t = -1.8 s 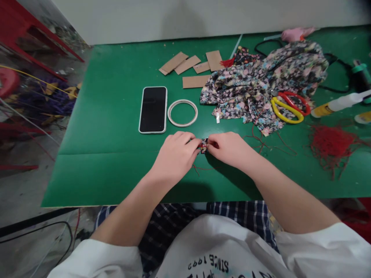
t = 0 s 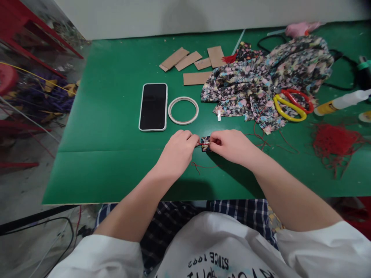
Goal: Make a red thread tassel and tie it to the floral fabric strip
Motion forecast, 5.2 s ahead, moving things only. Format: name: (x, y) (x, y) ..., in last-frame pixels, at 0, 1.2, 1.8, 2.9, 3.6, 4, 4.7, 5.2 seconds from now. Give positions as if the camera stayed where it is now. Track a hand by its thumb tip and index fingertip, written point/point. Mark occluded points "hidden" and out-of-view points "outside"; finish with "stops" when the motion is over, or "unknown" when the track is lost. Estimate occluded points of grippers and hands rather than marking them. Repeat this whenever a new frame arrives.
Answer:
red thread tassel: (199, 144) (201, 144) hidden (198, 143) (196, 144) (198, 144) (181, 141) (186, 143)
left hand: (195, 142)/(196, 144) (195, 143)/(199, 145) (197, 143)/(200, 143) (193, 144)/(193, 144) (196, 143)/(192, 143) (197, 144)/(194, 142) (212, 166)/(207, 141) (212, 164)/(207, 141)

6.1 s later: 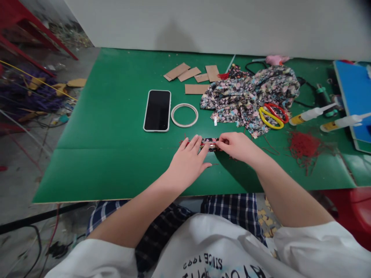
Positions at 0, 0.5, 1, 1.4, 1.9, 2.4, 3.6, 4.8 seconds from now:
right hand: (217, 142)/(222, 149) (219, 144)/(220, 146) (217, 144)/(217, 144) (219, 141)/(220, 142) (217, 144)/(217, 144) (221, 140)/(223, 141) (222, 142)/(223, 144) (222, 142)/(223, 145)

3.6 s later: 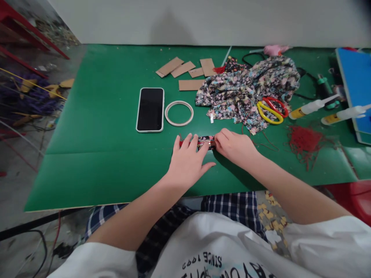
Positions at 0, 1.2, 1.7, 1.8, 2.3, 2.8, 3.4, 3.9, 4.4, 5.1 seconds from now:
red thread tassel: (185, 144) (186, 143) (186, 143) (186, 143) (194, 144) (198, 143) (198, 142) (200, 142) stops
left hand: (213, 163)/(208, 143) (212, 162)/(208, 143) (212, 162)/(208, 143) (212, 162)/(208, 143) (193, 146)/(192, 142) (201, 150)/(204, 144) stops
right hand: (219, 140)/(221, 142) (219, 140)/(221, 143) (217, 147)/(210, 142) (215, 146)/(209, 143) (219, 146)/(209, 139) (211, 145)/(209, 145) (211, 144)/(210, 145) (210, 143)/(210, 144) (217, 145)/(209, 141) (214, 148)/(206, 145)

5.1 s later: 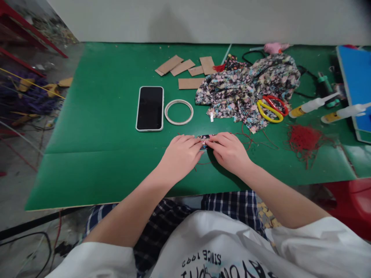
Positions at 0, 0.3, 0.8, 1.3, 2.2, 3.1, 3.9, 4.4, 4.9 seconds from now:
floral fabric strip with cardboard backing: (206, 141) (205, 142) (207, 141) (208, 141) (186, 83) (226, 49) (179, 101) (206, 137) (202, 135)
red thread tassel: (201, 141) (193, 143) (192, 142) (197, 157) (171, 147) hidden (200, 137) (199, 171) (194, 164)
left hand: (202, 151)/(204, 143) (193, 144)/(191, 140) (188, 143)/(185, 143) (182, 135)/(184, 138) (162, 116)/(164, 102) (186, 126)/(188, 119) (192, 124)/(192, 115) (203, 140)/(197, 110) (200, 132)/(199, 113)
right hand: (214, 147)/(206, 144) (214, 146)/(205, 144) (213, 146)/(210, 136) (219, 131)/(214, 134) (184, 97)/(180, 88) (228, 62)/(235, 92) (211, 117)/(199, 90) (208, 121)/(221, 138) (206, 120)/(213, 132)

